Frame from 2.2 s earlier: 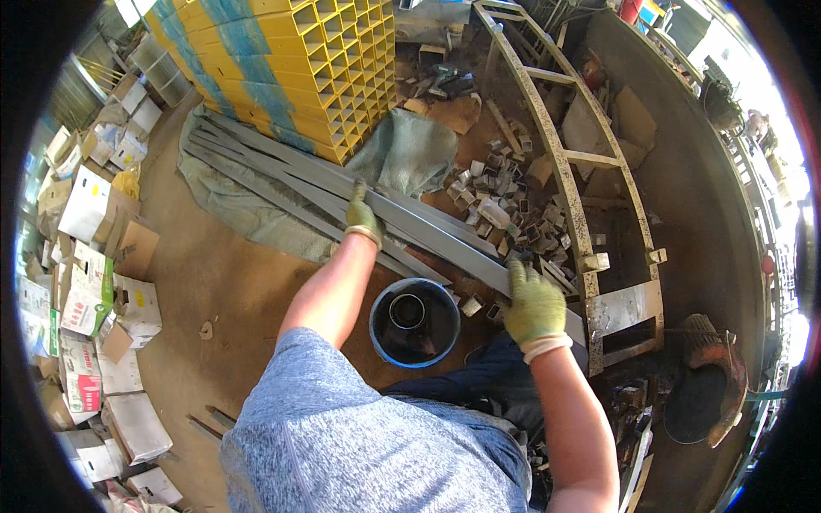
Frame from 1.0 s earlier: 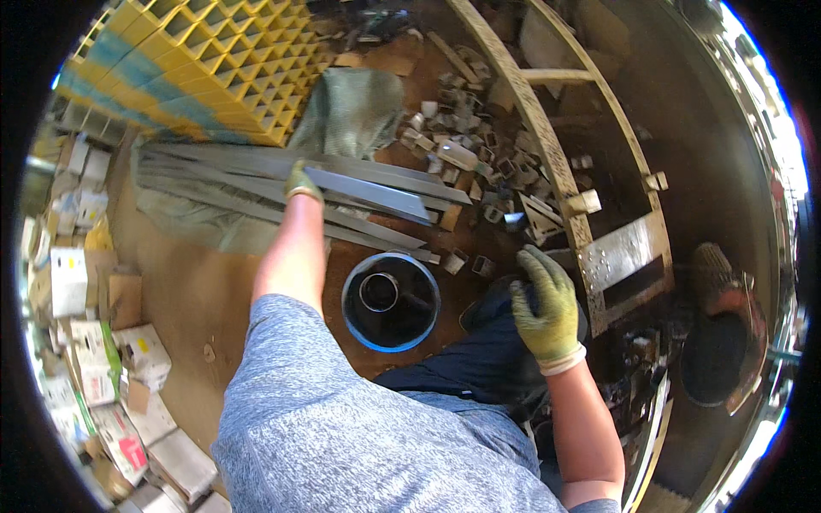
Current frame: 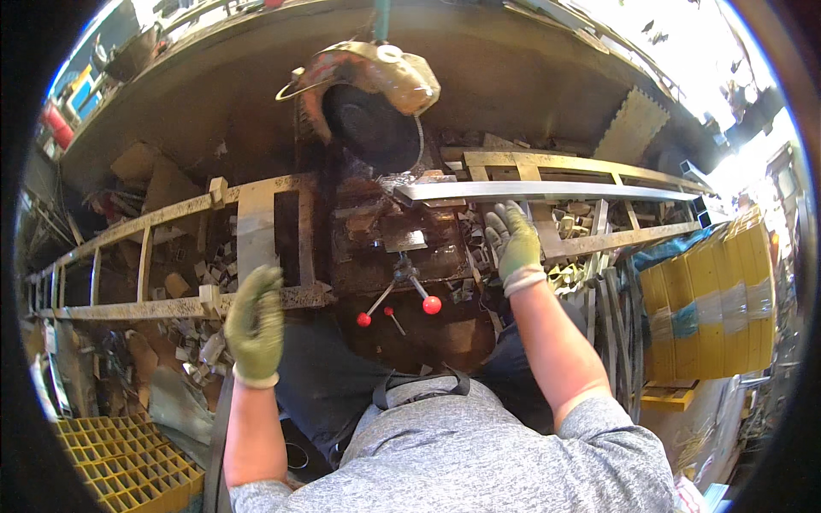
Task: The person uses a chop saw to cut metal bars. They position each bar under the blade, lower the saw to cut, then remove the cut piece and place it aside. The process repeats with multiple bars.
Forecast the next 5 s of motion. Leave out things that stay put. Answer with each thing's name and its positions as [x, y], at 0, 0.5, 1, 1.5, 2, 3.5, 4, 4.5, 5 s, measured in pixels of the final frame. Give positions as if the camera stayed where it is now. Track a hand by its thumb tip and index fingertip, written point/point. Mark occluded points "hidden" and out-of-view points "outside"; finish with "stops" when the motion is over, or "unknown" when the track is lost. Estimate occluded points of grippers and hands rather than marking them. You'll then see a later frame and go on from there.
long silver square metal bar: [571, 190] [568, 184] [599, 197] [544, 209] [473, 198] [347, 211] [305, 217] [335, 221] [379, 215]
left hand: [272, 295]/[266, 270] [485, 196]/[477, 176] [507, 205]/[490, 206] [418, 229]/[430, 206] [240, 235]/[252, 210] [256, 233]/[263, 213] [270, 224]/[283, 206] [230, 235]/[245, 215] [318, 224]/[319, 196]
right hand: [510, 205]/[508, 201] [531, 189]/[517, 189] [545, 198]/[527, 195] [480, 224]/[471, 232] [456, 243]/[454, 227] [466, 244]/[461, 231] [460, 239]/[455, 225] [461, 243]/[455, 227] [430, 274]/[429, 247]

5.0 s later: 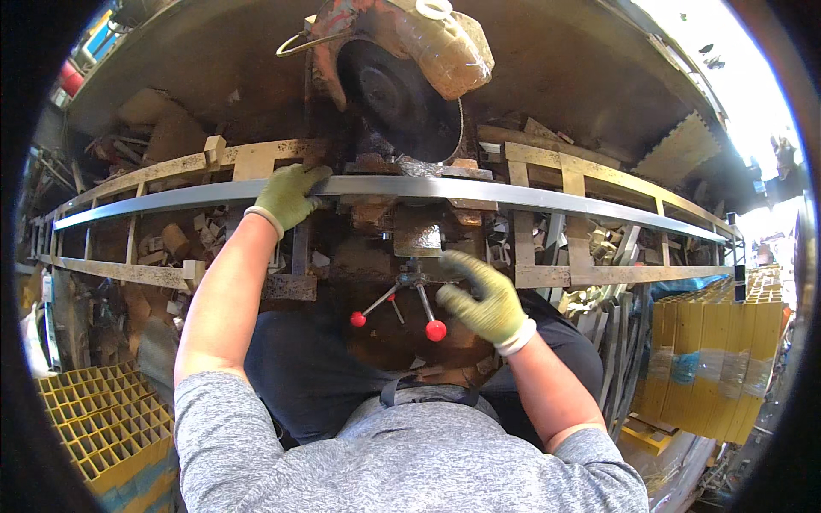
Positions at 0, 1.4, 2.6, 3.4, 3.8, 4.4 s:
chop saw head with blue lever: [400, 62] [400, 62] [400, 62] [412, 71] [405, 91] [414, 96]
left hand: [322, 201]/[327, 168] [385, 306]/[381, 307] [315, 172]/[306, 160] [306, 166]/[298, 160] stops
right hand: [441, 295]/[445, 259] [412, 305]/[422, 292] unknown

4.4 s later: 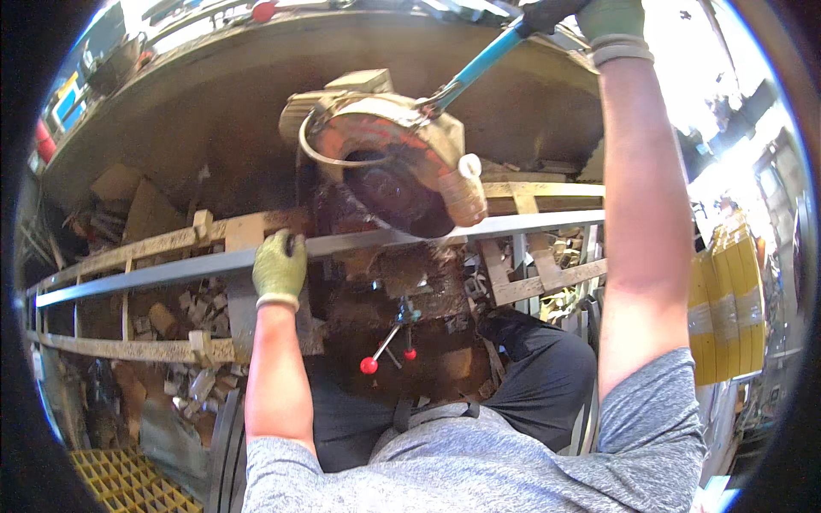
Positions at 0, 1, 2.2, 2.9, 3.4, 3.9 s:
chop saw head with blue lever: [395, 160] [411, 158] [407, 170] stops
right hand: outside outside [645, 1]/[632, 1] [676, 69]/[659, 54] [683, 93]/[667, 76] [685, 96]/[671, 76]

